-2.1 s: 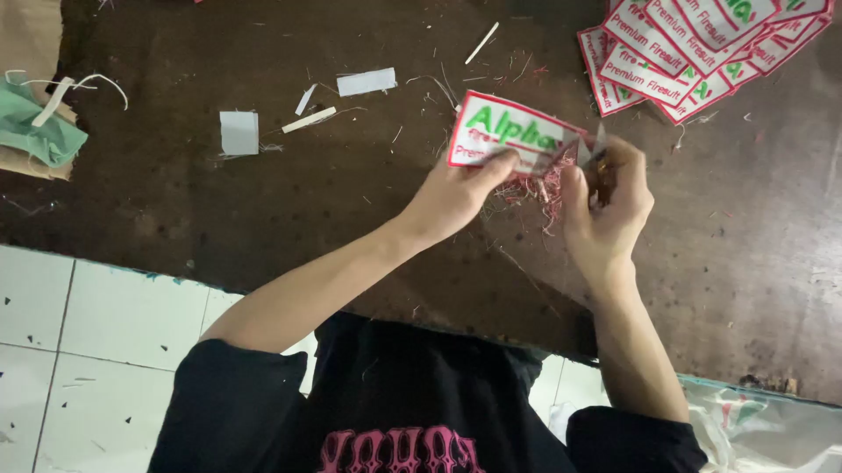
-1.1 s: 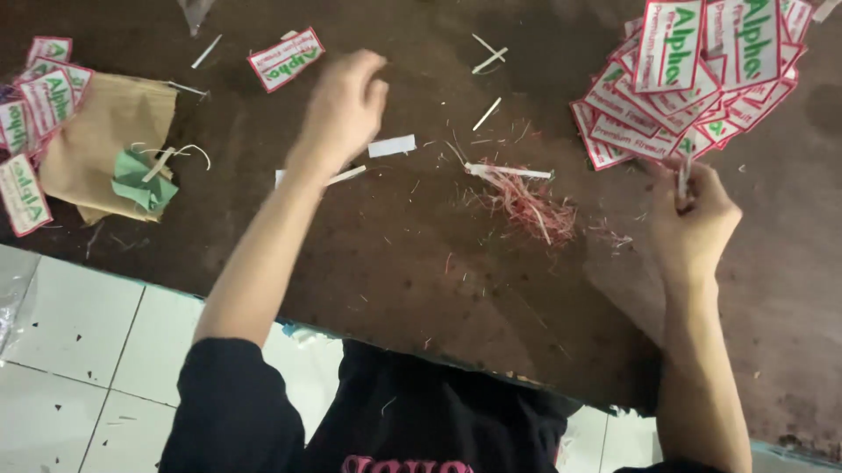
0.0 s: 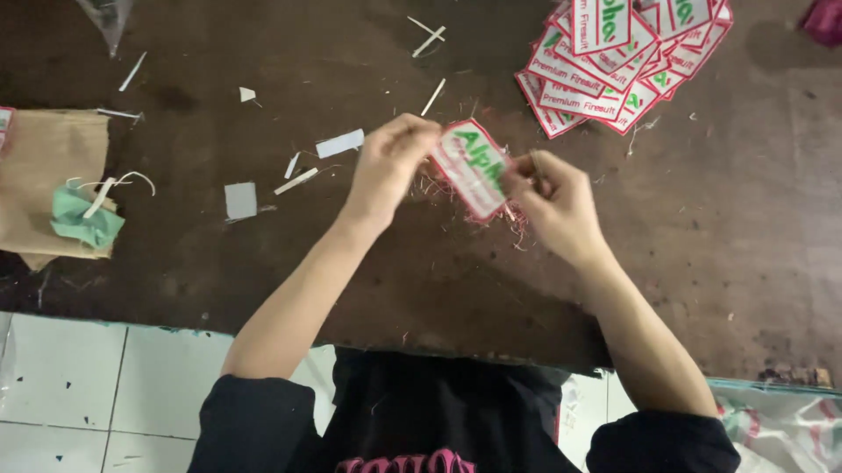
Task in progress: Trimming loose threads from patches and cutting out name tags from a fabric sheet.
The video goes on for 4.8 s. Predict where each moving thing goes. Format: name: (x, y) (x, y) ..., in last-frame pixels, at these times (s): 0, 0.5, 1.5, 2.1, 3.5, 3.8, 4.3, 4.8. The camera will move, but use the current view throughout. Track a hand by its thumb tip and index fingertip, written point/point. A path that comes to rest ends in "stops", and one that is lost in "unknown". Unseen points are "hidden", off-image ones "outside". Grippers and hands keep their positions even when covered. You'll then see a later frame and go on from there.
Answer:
red-bordered Alpha patch: (474, 168) (480, 180) (479, 175) (473, 165) (479, 159) (475, 163) (468, 151) (467, 156)
metal thread snips: (537, 176) (548, 171) (487, 185) (484, 185) (489, 186) (487, 190) (498, 174) (499, 173)
left hand: (440, 132)/(444, 138) (462, 166)/(466, 161) (455, 163)/(467, 164) (450, 159)/(464, 159) (456, 175)/(464, 159) (461, 172)/(467, 162) (451, 165)/(458, 158) (448, 162)/(457, 155)
right hand: (513, 184)/(505, 177) (518, 175)/(515, 169) (482, 199)/(497, 174) (484, 199)/(496, 179) (487, 198)/(504, 173) (484, 203)/(498, 183) (492, 190)/(514, 166) (489, 185)/(513, 164)

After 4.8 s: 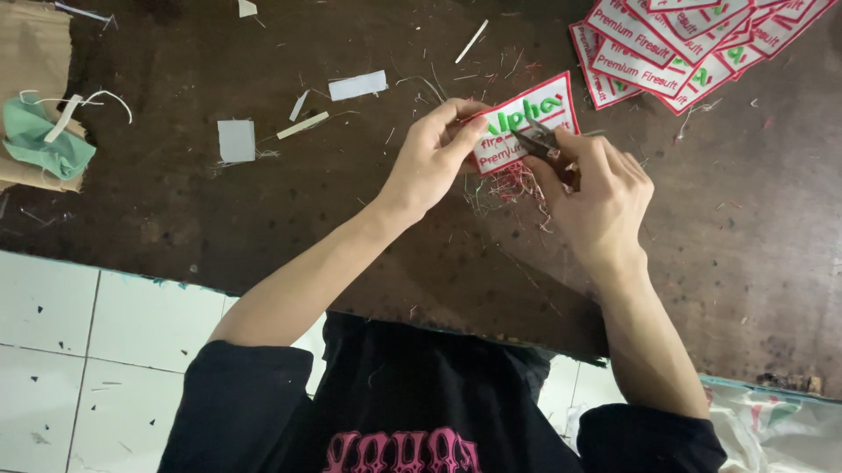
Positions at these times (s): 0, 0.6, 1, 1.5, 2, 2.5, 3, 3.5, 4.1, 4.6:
red-bordered Alpha patch: (524, 125) (507, 165) (506, 160) (504, 167) (497, 150) (521, 140) (526, 134) (522, 131) (531, 138) (531, 138)
metal thread snips: (542, 145) (528, 154) (534, 154) (534, 155) (550, 145) (530, 159) (534, 154) (536, 159) (537, 166) (534, 159)
left hand: (486, 125)/(494, 117) (494, 138)/(499, 149) (492, 128)/(500, 140) (497, 138)/(499, 154) (482, 122)/(493, 129) (497, 136)/(512, 136) (494, 129)/(511, 119) (492, 123)/(507, 116) (497, 133)/(512, 127) (497, 139)/(511, 134)
right hand: (528, 157)/(561, 137) (521, 164)/(542, 138) (525, 168)/(549, 139) (526, 165)/(547, 141) (538, 155)/(565, 132) (518, 170)/(544, 143) (525, 168)/(553, 142) (526, 174)/(548, 146) (528, 176)/(544, 160) (525, 175)/(553, 147)

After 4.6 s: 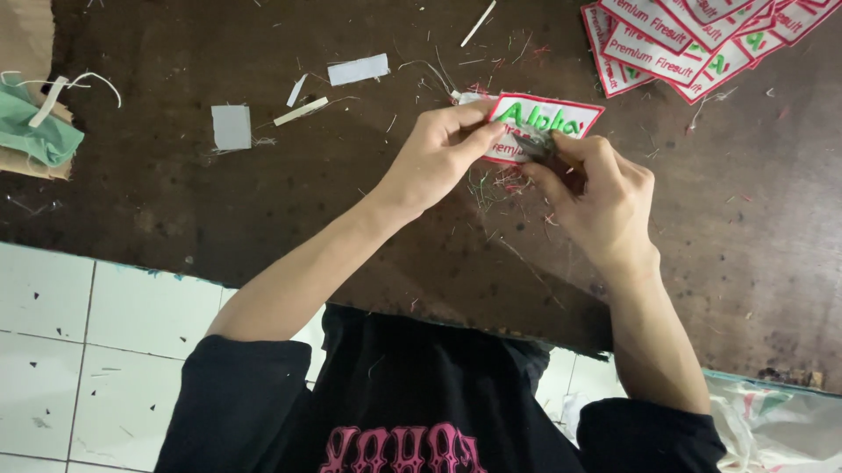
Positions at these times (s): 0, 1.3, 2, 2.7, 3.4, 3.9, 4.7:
red-bordered Alpha patch: (539, 129) (537, 94) (556, 113) (560, 117) (559, 113) (552, 102) (537, 86)
metal thread snips: (542, 150) (540, 145) (534, 179) (530, 183) (524, 185) (539, 194) (543, 149)
left hand: (504, 129)/(518, 123) (492, 111)/(508, 101) (514, 133)/(529, 115) (515, 141)/(539, 120) (519, 131)/(540, 109) (504, 126)/(526, 116) (508, 133)/(508, 105)
right hand: (532, 167)/(562, 137) (527, 163)/(563, 145) (513, 171)/(520, 151) (510, 173)/(521, 154) (522, 160)/(523, 151) (529, 178)/(542, 170) (531, 165)/(559, 145)

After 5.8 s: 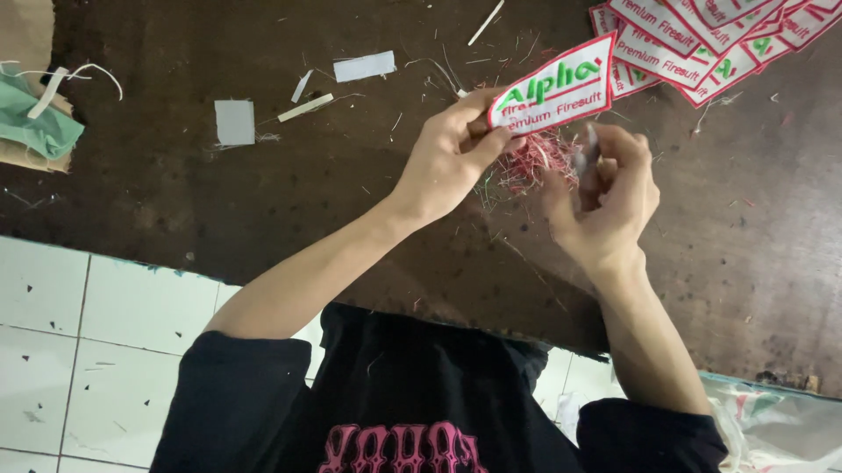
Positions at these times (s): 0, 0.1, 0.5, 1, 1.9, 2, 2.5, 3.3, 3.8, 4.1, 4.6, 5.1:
red-bordered Alpha patch: (553, 89) (562, 101) (574, 111) (565, 128) (554, 127) (557, 127) (553, 121) (557, 110) (564, 99) (555, 94) (556, 91) (564, 91)
metal thread snips: (587, 160) (579, 183) (538, 172) (550, 191) (542, 159) (541, 161) (539, 162) (521, 185) (536, 164) (538, 162) (544, 155) (548, 146)
left hand: (510, 137)/(517, 101) (516, 151)/(530, 110) (525, 142)/(557, 115) (514, 136)/(548, 109) (516, 131)/(538, 113) (513, 128)/(532, 112) (513, 129)/(531, 115) (510, 129)/(524, 111) (508, 128)/(524, 115) (503, 125)/(517, 110) (506, 124)/(517, 108) (506, 141)/(517, 134)
right hand: (548, 165)/(592, 140) (537, 160)/(576, 127) (531, 165)/(544, 154) (530, 188)/(544, 172) (534, 174)/(554, 158) (533, 175)/(552, 164) (531, 177)/(552, 169) (516, 202)/(537, 180) (515, 181)/(542, 161) (524, 183)/(552, 163) (521, 170)/(556, 164) (538, 166)/(552, 163)

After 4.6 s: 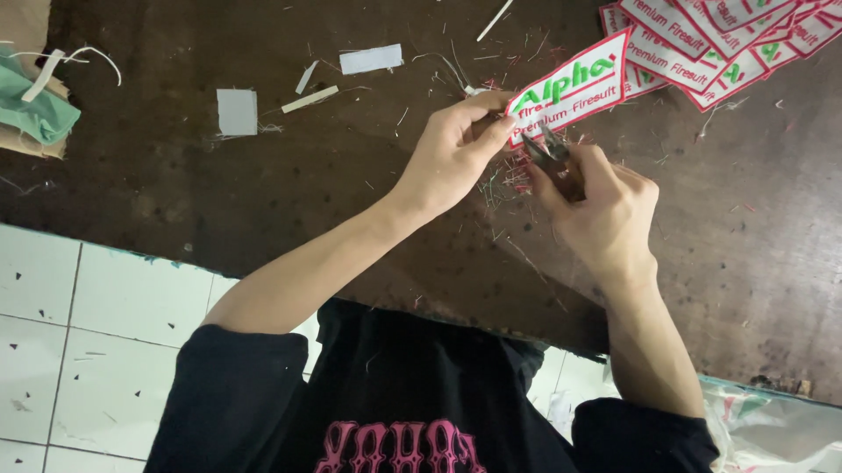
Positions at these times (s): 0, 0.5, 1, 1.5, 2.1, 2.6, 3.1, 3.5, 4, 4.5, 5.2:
red-bordered Alpha patch: (567, 89) (574, 90) (573, 103) (574, 117) (564, 92) (558, 109) (542, 130) (536, 107) (540, 111) stops
metal thread snips: (551, 154) (556, 145) (566, 171) (533, 166) (538, 154) (586, 151) (618, 140) (561, 157) (556, 154) (556, 155) (549, 162)
left hand: (515, 122)/(526, 106) (514, 139)/(524, 132) (520, 132)/(523, 128) (534, 148)/(536, 140) (526, 124)/(522, 122) (518, 123)/(519, 122) (535, 138)/(548, 132) (521, 118)/(535, 105) (524, 112)/(539, 117) (529, 115)/(545, 122) (526, 121)/(543, 130)
right hand: (528, 168)/(562, 163) (545, 165)/(558, 162) (538, 154)/(563, 140) (528, 166)/(542, 159) (523, 174)/(551, 157) (570, 154)/(583, 151) (592, 143)/(621, 135) (542, 169)/(569, 162) (540, 168)/(560, 165) (538, 174)/(560, 166) (536, 178)/(561, 168)

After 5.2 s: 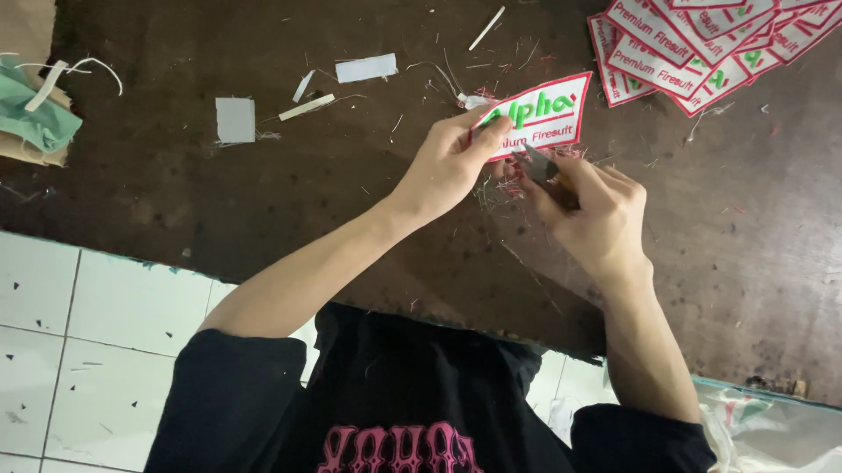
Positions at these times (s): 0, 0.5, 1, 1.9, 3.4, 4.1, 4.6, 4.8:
red-bordered Alpha patch: (531, 118) (538, 123) (528, 110) (534, 131) (501, 124) (491, 111) (486, 106) (493, 112)
metal thread snips: (539, 167) (537, 161) (540, 170) (612, 142) (560, 155) (547, 170) (554, 183) (590, 164)
left hand: (514, 126)/(531, 134) (519, 128)/(526, 153) (508, 115)/(521, 134) (517, 138)/(533, 139) (524, 139)/(524, 121) (502, 125)/(502, 113) (499, 117)/(501, 110) (507, 123)/(506, 112)
right hand: (527, 182)/(551, 172) (521, 180)/(551, 170) (525, 184)/(552, 167) (568, 147)/(567, 166) (549, 165)/(564, 155) (531, 184)/(554, 164) (541, 185)/(551, 178) (555, 175)/(548, 157)

